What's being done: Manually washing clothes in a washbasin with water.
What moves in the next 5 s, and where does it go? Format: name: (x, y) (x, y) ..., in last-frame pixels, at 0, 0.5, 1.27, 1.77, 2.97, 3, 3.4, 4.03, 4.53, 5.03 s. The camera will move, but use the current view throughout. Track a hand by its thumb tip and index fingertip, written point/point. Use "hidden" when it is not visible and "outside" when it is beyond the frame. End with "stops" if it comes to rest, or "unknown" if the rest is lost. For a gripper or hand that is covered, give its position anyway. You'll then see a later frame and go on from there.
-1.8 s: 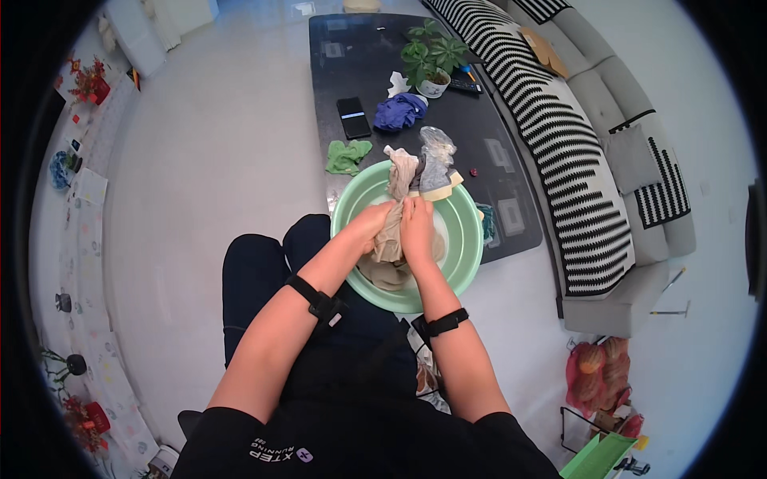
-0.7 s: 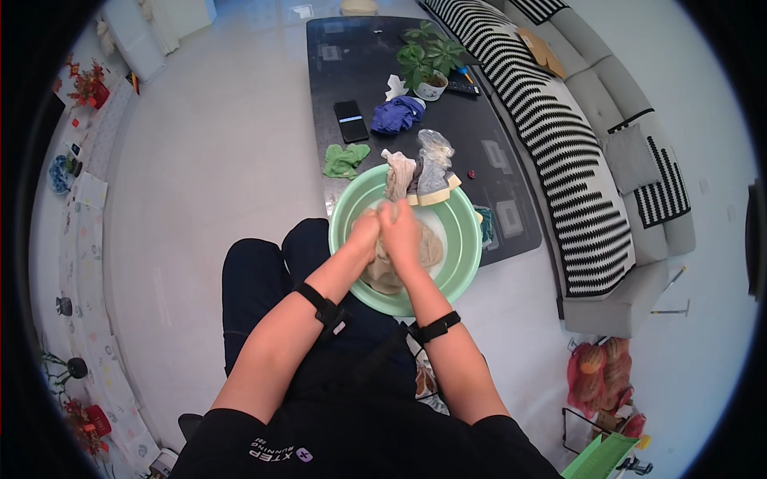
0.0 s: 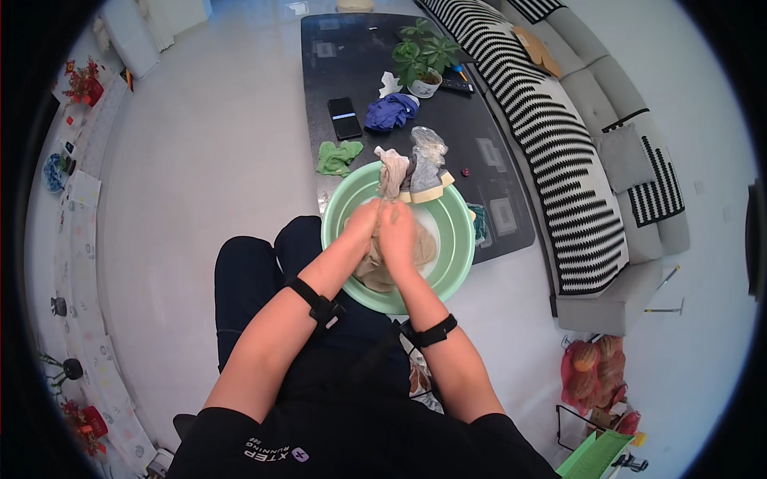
left hand: (378, 198)/(388, 205) (386, 187)/(397, 195) (381, 185)/(394, 193) (387, 190)/(397, 195) (387, 206)/(398, 208) (386, 207)/(397, 209) (389, 210)/(400, 211) (377, 211)/(388, 208) (378, 199)/(389, 205) (375, 212)/(387, 205)
right hand: (387, 205)/(391, 208) (413, 235)/(407, 224) (389, 216)/(395, 191) (385, 208)/(390, 202) (376, 214)/(375, 207) (373, 214)/(373, 207) (381, 217)/(386, 203) (379, 216)/(377, 202) (372, 212)/(379, 207) (369, 219)/(374, 198)

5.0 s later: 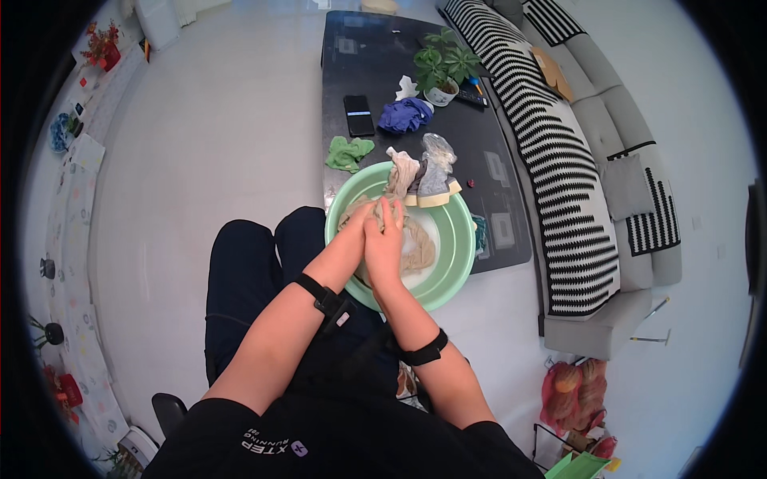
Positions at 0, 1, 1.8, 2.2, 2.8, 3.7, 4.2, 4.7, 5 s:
left hand: (386, 212)/(397, 206) (398, 208)/(404, 213) (405, 214)/(415, 219) (403, 210)/(413, 217) (383, 204)/(396, 210) (387, 209)/(400, 213) (397, 213)/(406, 217) (404, 213)/(414, 215) (400, 212)/(407, 215)
right hand: (379, 217)/(386, 198) (389, 212)/(386, 211) (416, 212)/(419, 214) (394, 209)/(398, 213) (373, 212)/(380, 220) (394, 220)/(394, 204) (400, 219)/(397, 207) (412, 213)/(408, 206) (392, 214)/(392, 207)

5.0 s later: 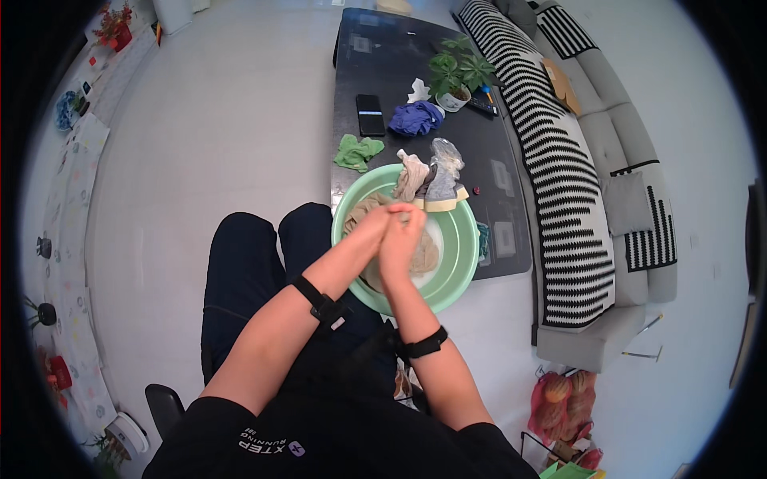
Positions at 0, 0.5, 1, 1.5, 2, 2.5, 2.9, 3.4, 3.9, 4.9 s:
beige garment: (388, 241) (391, 244) (391, 242) (383, 242) (383, 244) (390, 247) (388, 247) (394, 253) (419, 237) (395, 246)
left hand: (402, 213)/(409, 216) (397, 207)/(408, 211) (385, 203)/(394, 213) (401, 208)/(410, 214) (386, 198)/(396, 199) (376, 189)/(391, 198) (408, 221)/(413, 227) (415, 235)/(415, 243) (402, 233)/(397, 221) (387, 262)/(379, 245)
right hand: (395, 215)/(396, 208) (380, 211)/(388, 209) (375, 214)/(383, 216) (409, 208)/(397, 213) (387, 221)/(381, 211) (375, 213)/(384, 208) (418, 232)/(424, 230) (414, 236)/(410, 235) (486, 202)/(480, 197) (411, 241)/(426, 239)

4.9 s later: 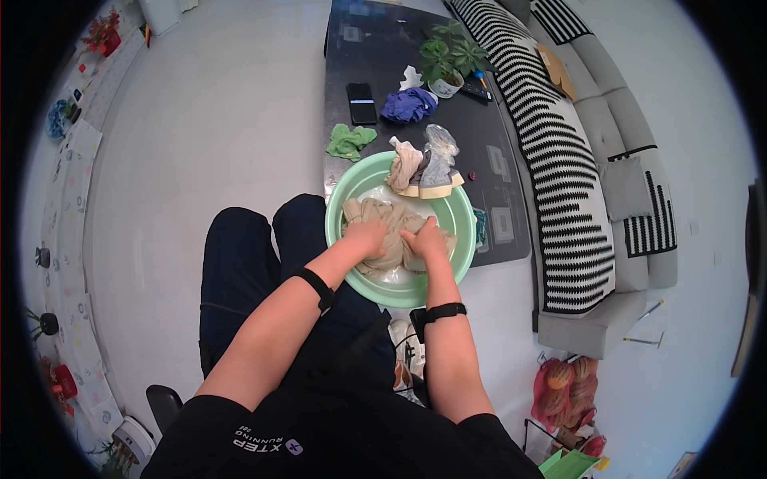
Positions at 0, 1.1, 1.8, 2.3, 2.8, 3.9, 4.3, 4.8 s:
beige garment: (394, 236) (388, 241) (396, 239) (418, 234) (421, 232) (400, 232) (391, 236) (398, 240)
left hand: (386, 252)/(378, 235) (388, 199)/(399, 206) (393, 196)/(403, 205) (399, 224)/(395, 214) (394, 203)/(384, 199) (385, 188)/(378, 188) (378, 175)/(384, 189) (390, 201)/(401, 212)
right hand: (410, 230)/(425, 228) (404, 201)/(408, 207) (378, 203)/(384, 205) (476, 188)/(473, 204) (485, 205)/(483, 204) (428, 228)/(439, 208) (390, 205)/(394, 194) (400, 205)/(405, 210)

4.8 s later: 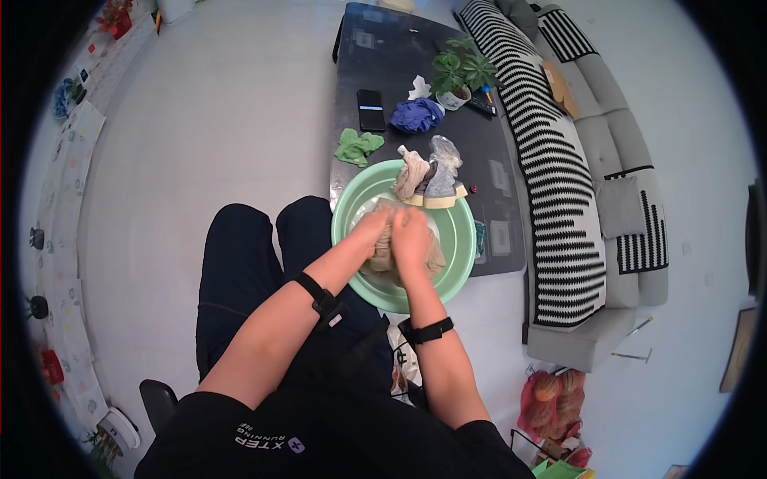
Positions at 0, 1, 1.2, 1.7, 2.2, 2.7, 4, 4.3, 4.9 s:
beige garment: (394, 244) (401, 240) (407, 233) (402, 233) (384, 231) (389, 238) (383, 246) (402, 241) (403, 243)
left hand: (387, 206)/(397, 216) (394, 207)/(395, 208) (390, 230)/(373, 203) (384, 198)/(384, 195) (364, 177)/(363, 184) (390, 236)/(403, 202) (387, 209)/(377, 206) (376, 186)/(387, 193) (382, 187)/(391, 199)
right hand: (399, 210)/(403, 216) (439, 205)/(434, 218) (459, 200)/(450, 216) (457, 197)/(452, 208) (406, 234)/(412, 223) (411, 236)/(433, 217) (398, 216)/(409, 209) (377, 215)/(390, 201) (380, 201)/(381, 207)

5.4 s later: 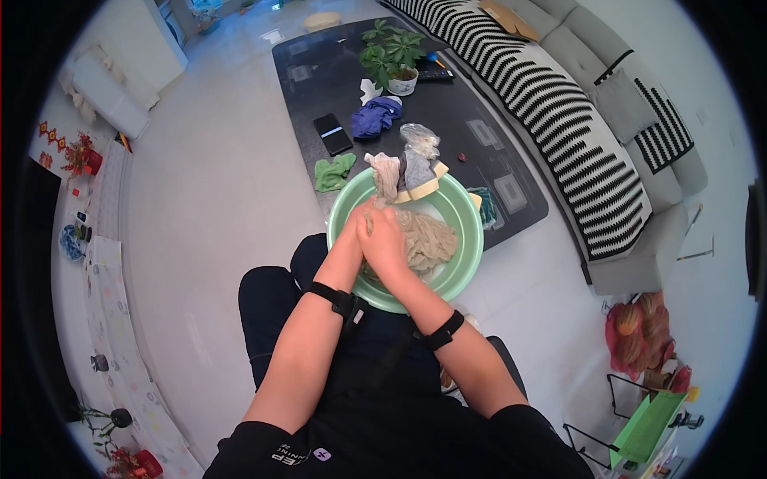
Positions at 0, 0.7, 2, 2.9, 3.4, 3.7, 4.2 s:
beige garment: (410, 244) (407, 254) (406, 250) (385, 233) (405, 240) (408, 246) (409, 250)
left hand: (386, 207)/(393, 212) (395, 205)/(406, 212) (381, 194)/(394, 204) (337, 180)/(351, 179) (377, 208)/(386, 210) (382, 206)/(392, 214) (393, 219)/(401, 223)
right hand: (372, 213)/(377, 218) (401, 204)/(406, 208) (386, 208)/(386, 214) (398, 226)/(407, 213) (364, 226)/(377, 215) (387, 215)/(398, 206) (404, 214)/(412, 214)

